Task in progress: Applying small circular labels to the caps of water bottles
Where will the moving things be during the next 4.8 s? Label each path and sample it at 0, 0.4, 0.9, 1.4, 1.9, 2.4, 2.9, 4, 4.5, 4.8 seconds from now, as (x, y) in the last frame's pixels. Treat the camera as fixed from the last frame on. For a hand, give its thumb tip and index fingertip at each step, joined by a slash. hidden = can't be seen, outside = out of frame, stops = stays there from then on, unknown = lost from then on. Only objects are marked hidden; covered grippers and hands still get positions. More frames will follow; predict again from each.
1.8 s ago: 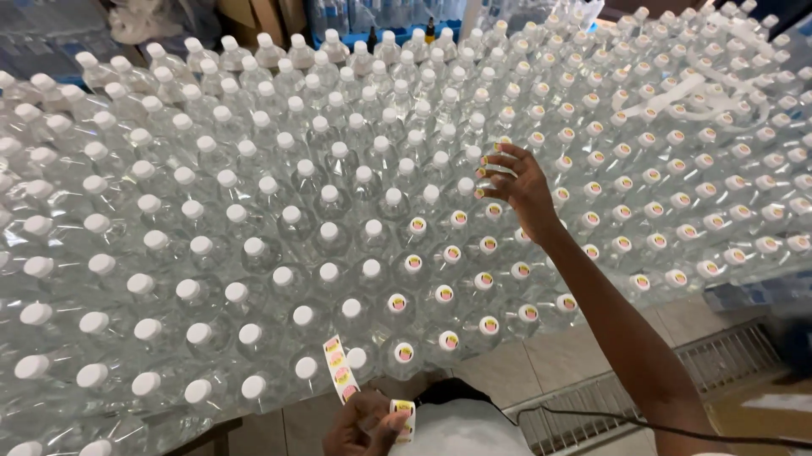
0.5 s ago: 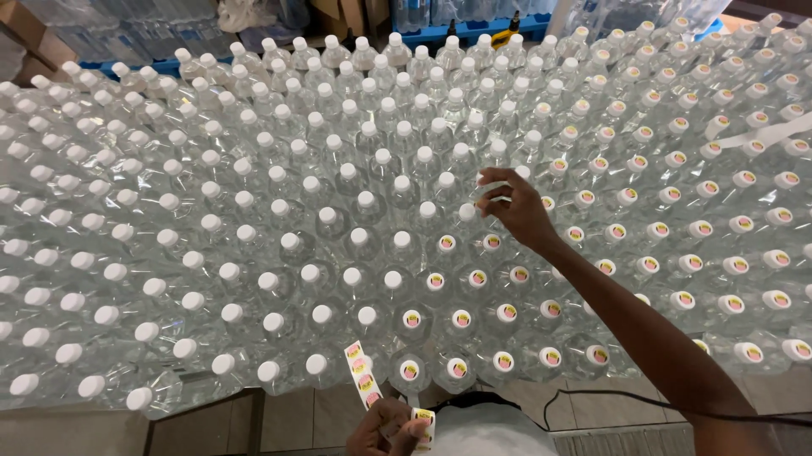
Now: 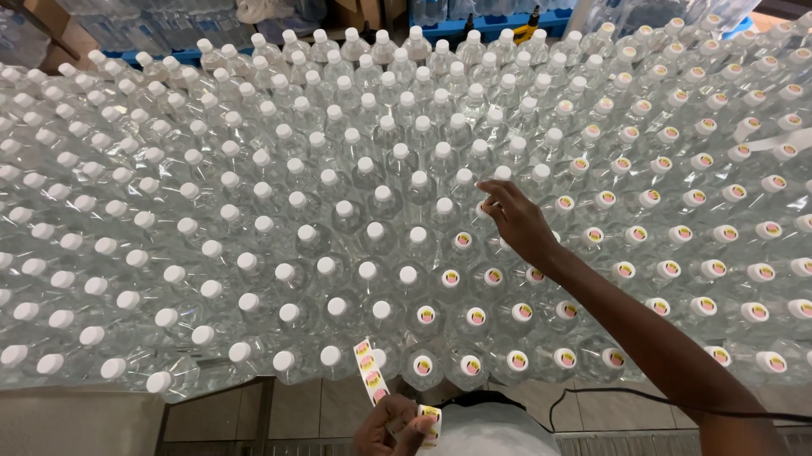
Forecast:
strip of round pink and yellow labels: (377, 386) (379, 384) (377, 388) (374, 386) (379, 381) (382, 384) (395, 370) (418, 376) stops
left hand: (428, 409)/(413, 430) (431, 408)/(414, 431) (428, 409)/(415, 433) (424, 406)/(411, 430) (429, 410)/(413, 427) (431, 409)/(417, 425) (444, 387)/(433, 403) (466, 386)/(465, 384) (475, 387)/(460, 397) (481, 406)/(461, 401)
right hand: (487, 208)/(478, 188) (488, 184)/(491, 159) (502, 169)/(506, 152) (501, 169)/(502, 149) (533, 151)/(534, 155) (538, 167)/(542, 169) (507, 197)/(510, 201) (478, 391)/(479, 383) (498, 394)/(492, 386) (488, 402)/(487, 382)

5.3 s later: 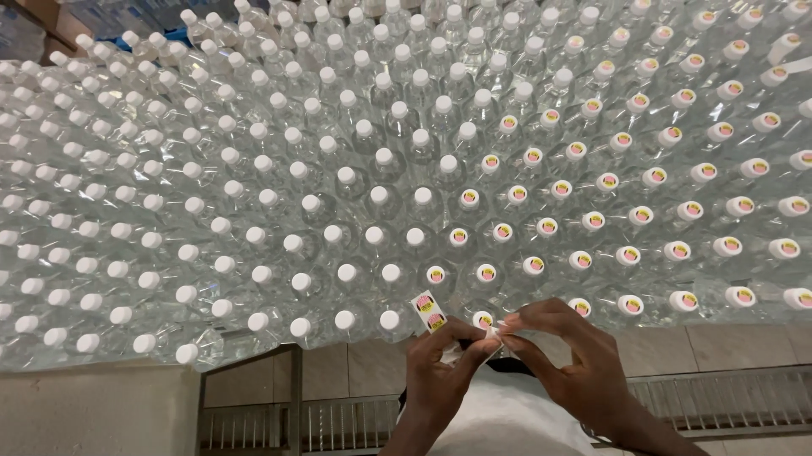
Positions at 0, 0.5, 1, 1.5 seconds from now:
strip of round pink and yellow labels: (438, 324) (479, 320) (485, 322) (454, 334)
left hand: (494, 339)/(486, 344) (546, 361)/(515, 354) (540, 341)/(534, 345) (520, 349)/(499, 355)
right hand: (508, 342)/(511, 324) (551, 360)/(560, 319) (559, 347)/(561, 327) (530, 353)/(529, 320)

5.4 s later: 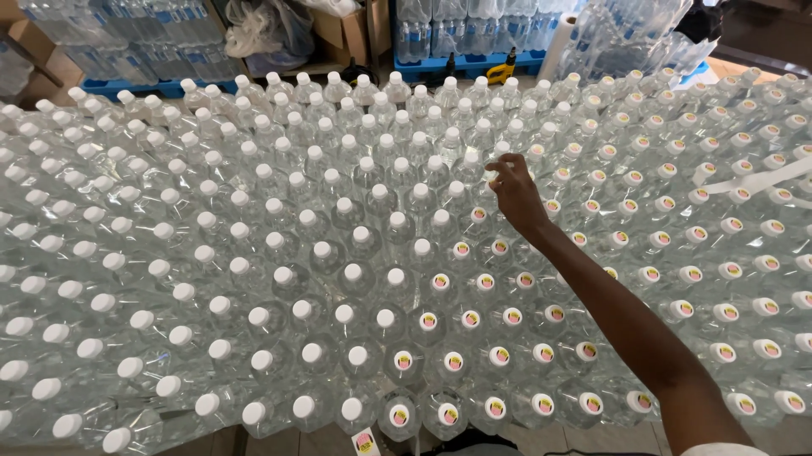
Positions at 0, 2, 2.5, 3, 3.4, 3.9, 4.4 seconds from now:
strip of round pink and yellow labels: hidden hidden hidden hidden (416, 422) (380, 436) outside
right hand: (493, 182)/(487, 169) (544, 127)/(546, 126) (543, 127)/(546, 124) (514, 158)/(516, 156) (448, 446)/(438, 419) outside/(419, 443) outside

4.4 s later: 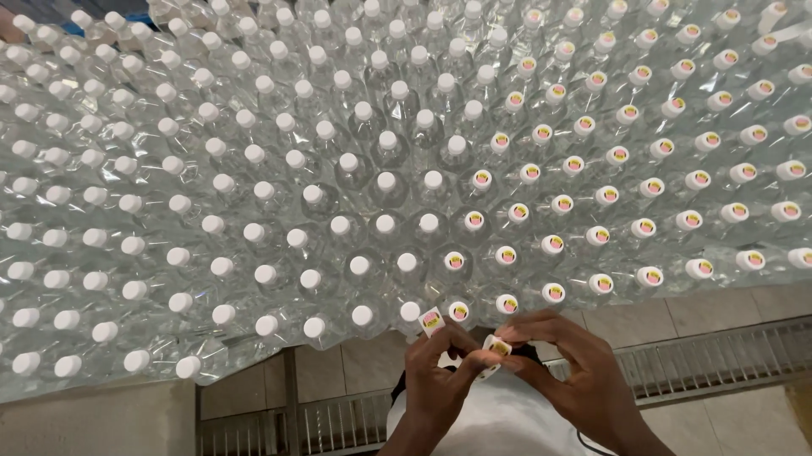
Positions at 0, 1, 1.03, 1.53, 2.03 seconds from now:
left hand: (500, 352)/(473, 363) (495, 344)/(470, 356) (494, 347)/(471, 357) (491, 347)/(486, 345) (497, 358)/(472, 367)
right hand: (507, 357)/(505, 340) (507, 353)/(509, 307) (507, 351)/(509, 306) (505, 347)/(502, 315) (502, 360)/(503, 320)

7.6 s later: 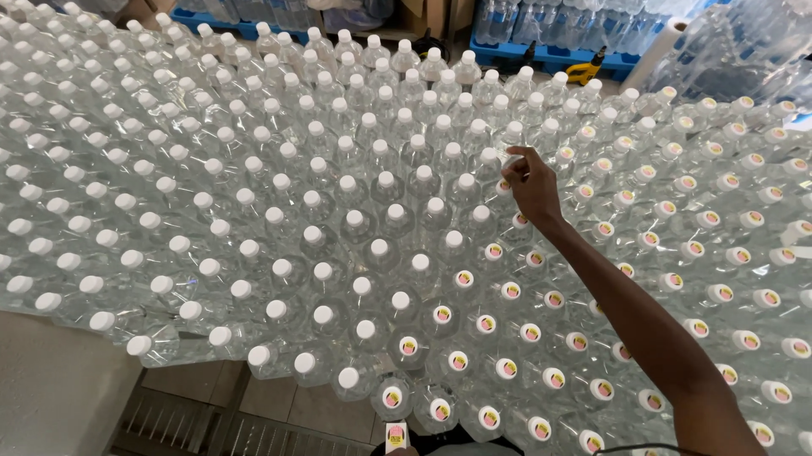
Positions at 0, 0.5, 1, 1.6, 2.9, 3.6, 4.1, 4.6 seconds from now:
strip of round pink and yellow labels: hidden hidden hidden (357, 419) (314, 442) (355, 448) outside outside
right hand: (503, 174)/(507, 155) (483, 213)/(486, 208) (478, 203)/(480, 202) (392, 439)/(388, 426) outside/(374, 445) outside/(418, 429) (389, 438)/(396, 402) (326, 424)/(332, 381)

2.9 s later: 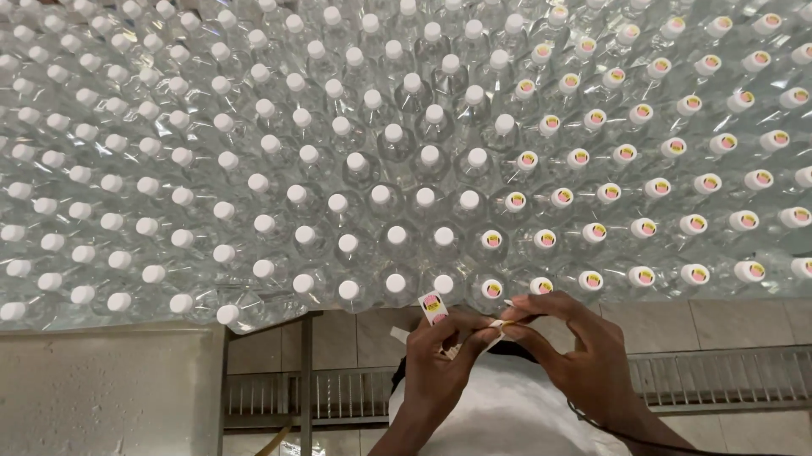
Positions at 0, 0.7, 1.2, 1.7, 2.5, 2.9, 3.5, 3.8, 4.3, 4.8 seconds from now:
strip of round pink and yellow labels: (454, 324) (494, 319) (471, 340) (417, 367) (401, 368) (402, 364) (392, 363) (393, 363) (380, 361) (377, 350)
left hand: (494, 331)/(493, 329) (533, 325)/(531, 312) (507, 337)/(496, 358) (445, 361)/(442, 378) (448, 371)/(438, 347) (442, 363)/(432, 374) (429, 365)/(421, 378) (429, 364)/(421, 379) (416, 362)/(408, 381) (410, 353)/(400, 370)
right hand: (509, 332)/(519, 307) (553, 324)/(556, 281) (520, 304)/(514, 272) (452, 312)/(442, 275) (450, 363)/(436, 321) (450, 321)/(446, 289) (436, 284)/(426, 269) (438, 260)/(435, 237) (442, 235)/(432, 222) (470, 194)/(470, 172)

